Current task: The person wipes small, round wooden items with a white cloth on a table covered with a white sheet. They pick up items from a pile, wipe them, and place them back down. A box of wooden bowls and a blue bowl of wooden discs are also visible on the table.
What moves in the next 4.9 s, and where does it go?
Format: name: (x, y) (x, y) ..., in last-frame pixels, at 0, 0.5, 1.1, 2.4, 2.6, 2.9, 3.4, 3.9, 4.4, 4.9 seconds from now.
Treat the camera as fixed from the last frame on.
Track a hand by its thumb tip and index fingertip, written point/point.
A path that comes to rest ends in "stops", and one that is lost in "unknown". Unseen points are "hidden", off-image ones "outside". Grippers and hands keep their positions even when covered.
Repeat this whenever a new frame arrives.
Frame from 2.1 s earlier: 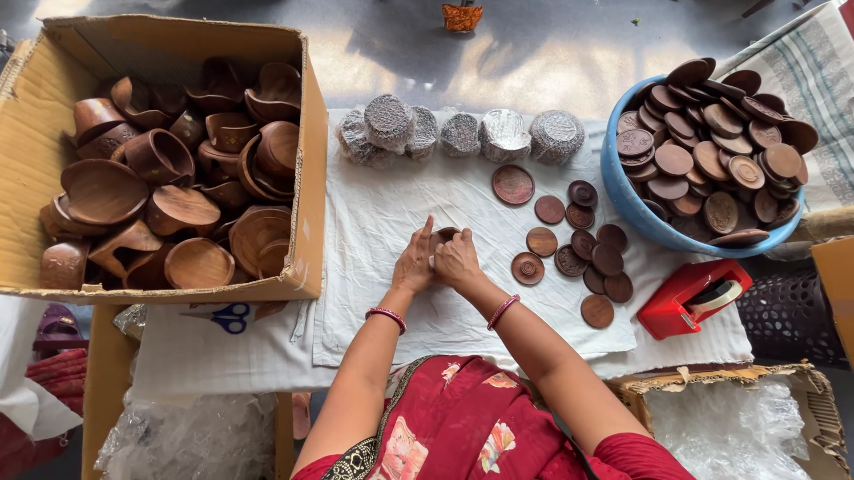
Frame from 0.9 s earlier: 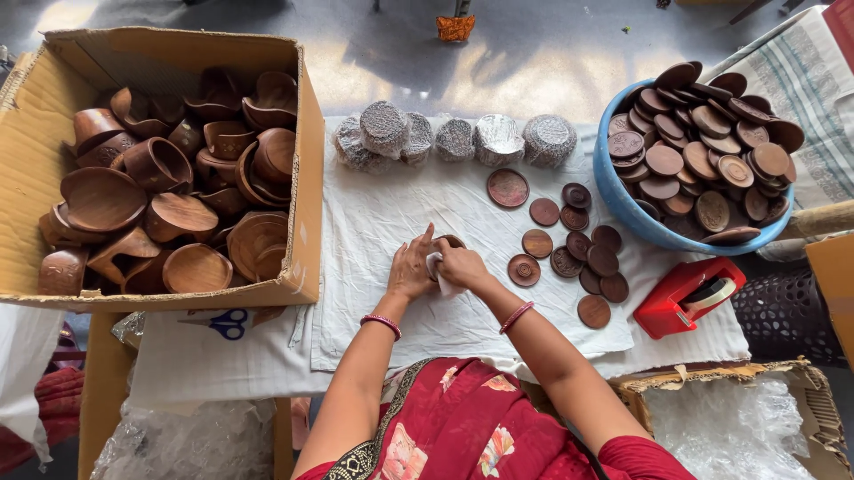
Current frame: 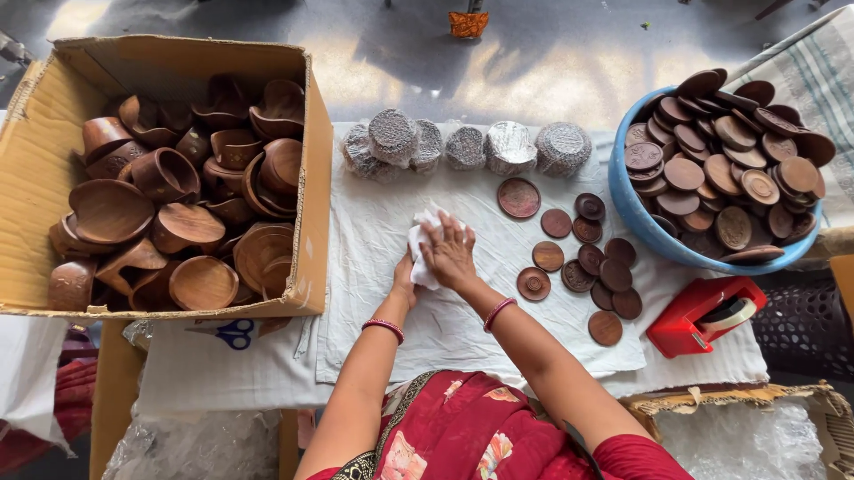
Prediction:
white wiping cloth: (424, 245) (476, 251) (417, 238) (432, 254) (409, 263) (432, 256) (420, 253) (431, 231) (435, 263) (416, 266)
left hand: (409, 243)/(427, 246) (413, 243)/(427, 241) (410, 254)/(420, 250) (406, 253)/(420, 247) (406, 257)/(420, 253) (405, 252)/(418, 247) (381, 249)/(419, 247) (388, 249)/(416, 247) (407, 246)/(423, 245) (385, 247)/(417, 245)
right hand: (421, 244)/(426, 222) (483, 222)/(476, 233) (416, 234)/(426, 217) (428, 248)/(442, 219) (399, 278)/(402, 252) (426, 240)/(434, 227) (413, 237)/(423, 228) (404, 270)/(399, 248) (433, 245)/(437, 232) (405, 244)/(411, 236)

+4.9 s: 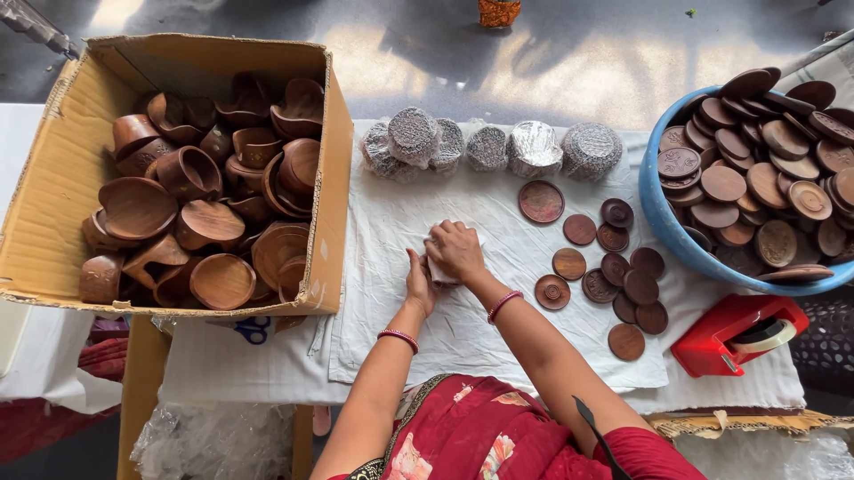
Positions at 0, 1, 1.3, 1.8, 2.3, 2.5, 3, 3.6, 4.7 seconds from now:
white wiping cloth: (438, 269) (451, 224) (443, 236) (451, 228) (476, 263) (468, 266) (447, 276) (451, 252) (455, 235)
left hand: (407, 249)/(439, 246) (421, 247)/(435, 240) stops
right hand: (428, 247)/(434, 239) (422, 261)/(427, 239) (432, 237)/(441, 236) (414, 251)/(429, 234) (472, 221)/(471, 233) (431, 257)/(440, 229) (429, 253)/(441, 222) (435, 258)/(444, 231) (442, 265)/(443, 238)

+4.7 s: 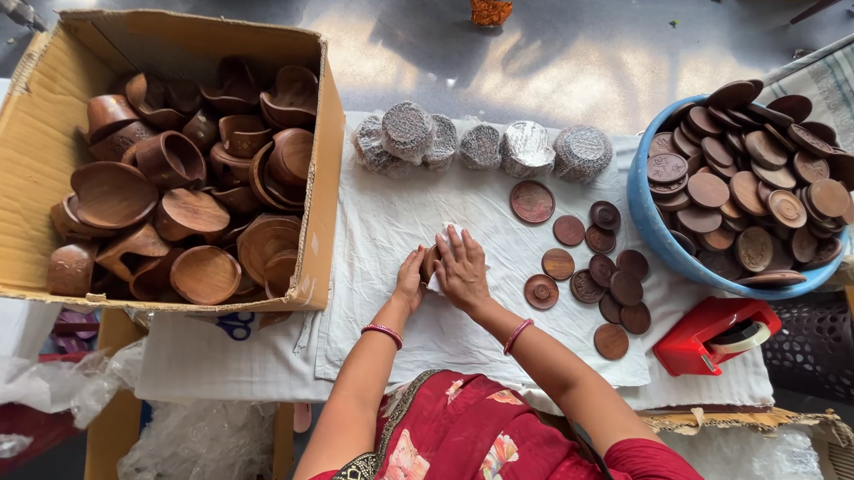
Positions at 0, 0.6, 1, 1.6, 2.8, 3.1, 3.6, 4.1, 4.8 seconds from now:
white wiping cloth: (451, 233) (445, 240) (445, 256) (436, 271) (438, 268) (449, 262) (462, 256) (446, 238) (446, 253)
left hand: (421, 248)/(432, 247) (398, 243)/(429, 245) (390, 248)/(431, 246) (395, 245)/(431, 246) (422, 249)/(432, 244) (423, 244)/(436, 247) (422, 247)/(439, 251) (400, 245)/(431, 245) (412, 240)/(444, 244)
right hand: (437, 263)/(439, 236) (447, 228)/(451, 220) (419, 281)/(412, 265) (432, 244)/(441, 233) (424, 245)/(433, 239) (445, 236)/(451, 238) (467, 228)/(470, 228) (418, 273)/(416, 251) (441, 296)/(425, 276)

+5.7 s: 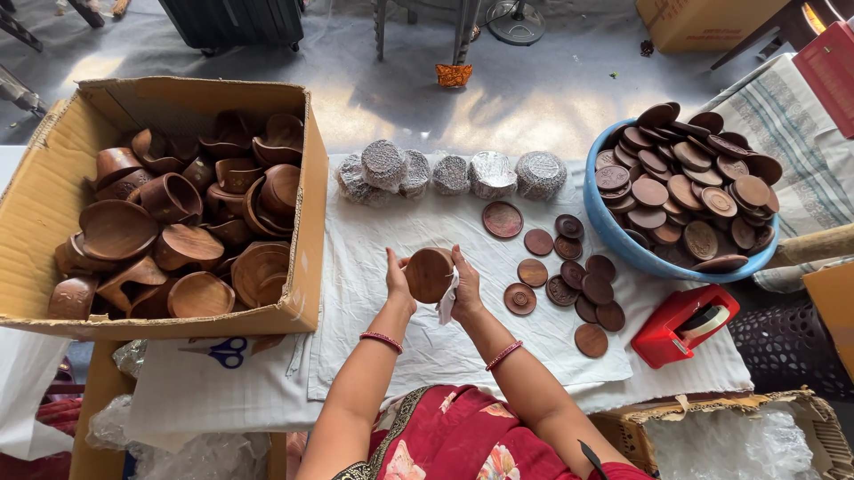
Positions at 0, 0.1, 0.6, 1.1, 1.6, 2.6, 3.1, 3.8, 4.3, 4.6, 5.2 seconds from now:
white wiping cloth: (448, 293) (449, 278) (427, 264) (428, 271) (476, 316) (477, 300) (452, 284) (454, 294) (460, 301) (458, 297) (449, 301)
wooden cup-shaped coaster holder: (428, 275) (432, 267) (444, 273) (443, 278) (437, 277) (388, 266) stops
dark carved wooden coaster: (562, 291) (562, 291) (562, 291) (562, 291) (562, 291) (468, 283) hidden hidden (451, 290) (451, 290) (456, 283)
left hand: (386, 248)/(414, 257) (401, 246)/(429, 257) (418, 256)/(428, 255) (422, 265)/(423, 260) (422, 261)/(417, 257) (441, 273)/(466, 279) (429, 273)/(449, 281) (440, 277)/(452, 278) stops
right hand: (459, 246)/(440, 251) (445, 255)/(443, 269) (426, 259)/(430, 261) (427, 284)/(426, 275) (473, 292)/(476, 297) (465, 296)/(477, 271) (441, 290)/(442, 268) (453, 299)/(449, 281) (458, 284)/(456, 272) (461, 284)/(457, 273) (449, 292)/(449, 283)

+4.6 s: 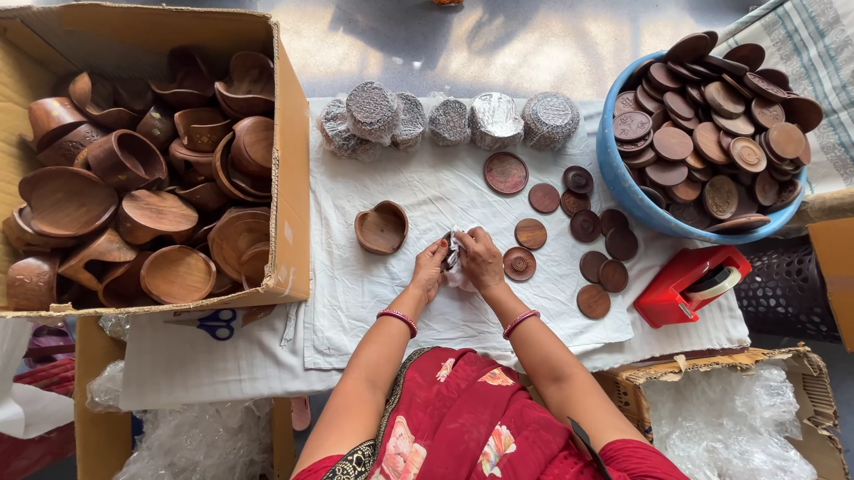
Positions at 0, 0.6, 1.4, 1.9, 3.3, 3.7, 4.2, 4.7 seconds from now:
white wiping cloth: (456, 261) (447, 265) (447, 251) (453, 241) (474, 248) (435, 238) (478, 268) (578, 238)
dark carved wooden coaster: (448, 251) (453, 243) (449, 250) (449, 250) (463, 255) (466, 264) (470, 276) (399, 216)
left hand: (444, 240)/(454, 237) (439, 239)/(451, 241) (440, 242)/(450, 239) (442, 241)/(450, 240) (454, 248)/(462, 242) (416, 220)/(434, 214) (474, 246)/(488, 255) (422, 222)/(397, 192)
right hand: (460, 247)/(455, 235) (447, 256)/(446, 246) (452, 251)/(449, 240) (456, 242)/(455, 234) (487, 228)/(482, 217) (440, 253)/(436, 236) (481, 227)/(477, 241) (593, 213)/(616, 208)

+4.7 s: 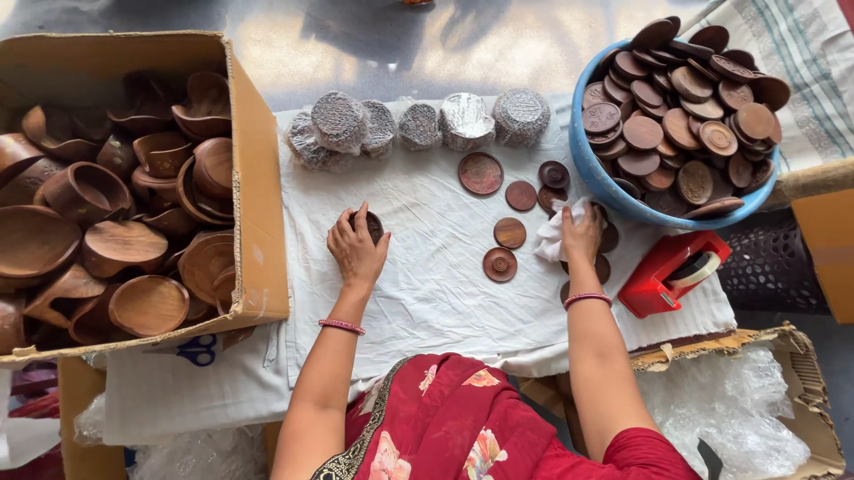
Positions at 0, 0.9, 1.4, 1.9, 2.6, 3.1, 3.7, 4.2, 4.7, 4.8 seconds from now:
white wiping cloth: (552, 233) (578, 228) (431, 246) (421, 255) (426, 257) (427, 247) (436, 261) (425, 256) (420, 258) (420, 268)
dark round wooden coaster: (604, 236) (584, 210) (418, 246) (413, 267) (420, 249) stops
left hand: (391, 232)/(363, 204) (399, 238)/(388, 208) (410, 237)/(423, 234) (399, 247)/(420, 245) (396, 248)/(420, 249) (395, 246)/(419, 248) (406, 248)/(420, 245) (402, 247)/(419, 244) (396, 248)/(417, 247) (391, 247)/(416, 246)
right hand: (565, 207)/(588, 199) (578, 227)/(583, 218) (430, 222)/(433, 235) (419, 240)/(427, 247) (419, 289)/(410, 271) (410, 275)/(399, 256) (432, 282)/(431, 259) (431, 269)/(432, 244) (413, 285)/(406, 269) (424, 295)/(413, 280)

